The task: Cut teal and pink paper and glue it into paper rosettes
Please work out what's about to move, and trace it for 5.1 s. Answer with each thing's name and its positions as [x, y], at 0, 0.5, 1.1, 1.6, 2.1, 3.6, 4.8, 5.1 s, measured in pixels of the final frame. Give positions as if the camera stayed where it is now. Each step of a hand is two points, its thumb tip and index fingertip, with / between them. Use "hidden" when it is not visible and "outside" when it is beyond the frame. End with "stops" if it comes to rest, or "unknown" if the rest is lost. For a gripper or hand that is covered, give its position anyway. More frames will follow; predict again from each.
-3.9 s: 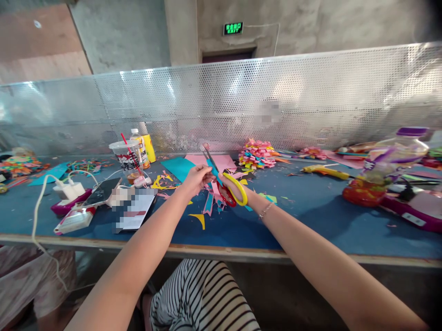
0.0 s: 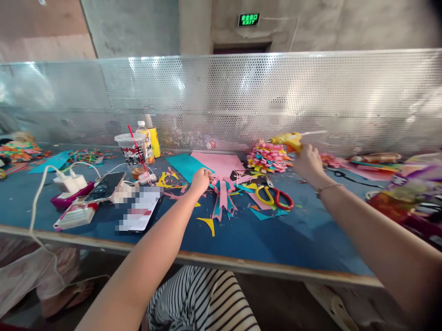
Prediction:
teal paper strip: [210, 174] [212, 174] [220, 185] [224, 190] [217, 180] [221, 184] [224, 183] [228, 187]
yellow hot glue gun: [289, 142] [255, 163] [261, 163] [262, 162] [258, 168] [267, 173] [271, 172] [272, 172]
pink notched paper strip: [223, 196] [223, 196] [224, 195] [231, 201] [228, 199] [227, 206] [240, 211] [238, 209]
left hand: [207, 170]/[211, 174] [215, 174]/[216, 176] [229, 199]/[217, 196] [234, 200]/[228, 199] [222, 188]/[219, 188] [227, 196]/[230, 191] [237, 197]/[233, 193] [230, 199]/[228, 197]
right hand: [297, 153]/[301, 147] [264, 173]/[263, 162] [264, 172]/[263, 162] [267, 171]/[266, 161] [256, 177]/[260, 165] [262, 179]/[257, 180] unknown

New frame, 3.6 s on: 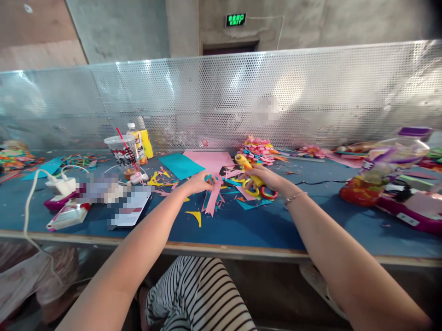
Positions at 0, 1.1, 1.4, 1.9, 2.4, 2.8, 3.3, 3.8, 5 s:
teal paper strip: [209, 178] [211, 177] [215, 181] [214, 182] [219, 185] [220, 190] [217, 183] [201, 175] hidden
pink notched paper strip: [213, 198] [224, 201] [221, 199] [221, 199] [229, 202] stops
pink and teal paper rosette: [212, 180] [212, 180] [212, 180] [212, 180] [212, 180] [212, 180] [213, 181] [213, 181] [205, 172]
left hand: [214, 189]/[217, 184] [223, 190]/[219, 186] [218, 192]/[216, 190] [220, 199]/[217, 196] [228, 198]/[227, 194] [226, 198]/[228, 197] [221, 188]/[223, 184] [210, 178]/[198, 177] [197, 171]/[193, 173]

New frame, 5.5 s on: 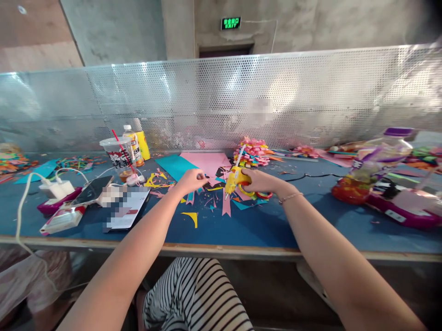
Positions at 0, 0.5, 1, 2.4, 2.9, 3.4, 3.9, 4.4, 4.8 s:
yellow hot glue gun: [235, 179] [233, 184] [234, 186] [234, 186] [237, 182] [241, 176] [243, 176] stops
left hand: [208, 181]/[203, 182] [220, 209]/[207, 203] [225, 212]/[207, 205] [226, 215]/[207, 206] [226, 216]/[208, 207] [226, 216]/[208, 207] [213, 189]/[221, 187] [214, 191]/[225, 188] [213, 192]/[224, 189]
right hand: [243, 188]/[243, 181] [241, 191]/[243, 186] [244, 193]/[246, 188] [247, 192]/[249, 189] [250, 187]/[251, 185] [251, 183]/[252, 181] [251, 182]/[252, 180] stops

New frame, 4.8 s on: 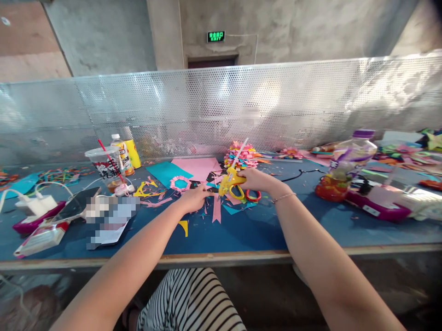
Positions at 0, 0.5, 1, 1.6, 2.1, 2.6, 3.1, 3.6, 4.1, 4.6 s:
teal paper strip: [213, 190] [212, 191] [212, 190] [213, 187] [195, 182] [202, 202] [216, 194] [217, 206] stops
yellow hot glue gun: [230, 181] [227, 188] [226, 190] [251, 170] [270, 181] stops
left hand: [203, 198]/[214, 195] [202, 199]/[214, 195] [202, 199]/[213, 196] [202, 197]/[214, 195] [200, 174]/[207, 177] [216, 187]/[221, 191] [207, 184]/[206, 187] [209, 216]/[199, 216] [215, 221]/[202, 219] [214, 222]/[202, 218]
right hand: [242, 185]/[242, 185] [242, 191]/[244, 188] [242, 193]/[244, 190] [254, 176]/[256, 177] [238, 169]/[237, 166] [208, 184]/[207, 185] [217, 185]/[217, 183] [216, 195]/[216, 192] [216, 198]/[216, 195] [217, 198]/[215, 197]

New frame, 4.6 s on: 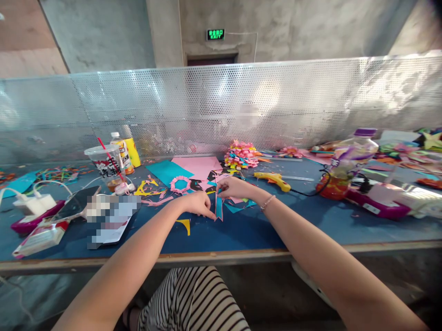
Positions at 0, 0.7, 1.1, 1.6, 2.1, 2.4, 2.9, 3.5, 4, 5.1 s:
left hand: [217, 220]/[204, 217] [216, 217]/[205, 215] [210, 204]/[217, 203] [209, 205]/[218, 203] [209, 206]/[220, 204] [210, 206]/[219, 207] [212, 210]/[219, 211] [212, 210]/[219, 211] [210, 209]/[217, 213] [215, 214]/[220, 217]
right hand: [220, 196]/[217, 195] [218, 194]/[218, 195] [219, 193]/[217, 197] [223, 194]/[217, 195] [228, 191]/[222, 193] [228, 194]/[222, 197] [231, 197]/[221, 202] [229, 196]/[222, 202] [226, 194]/[220, 199] [229, 203]/[221, 211]

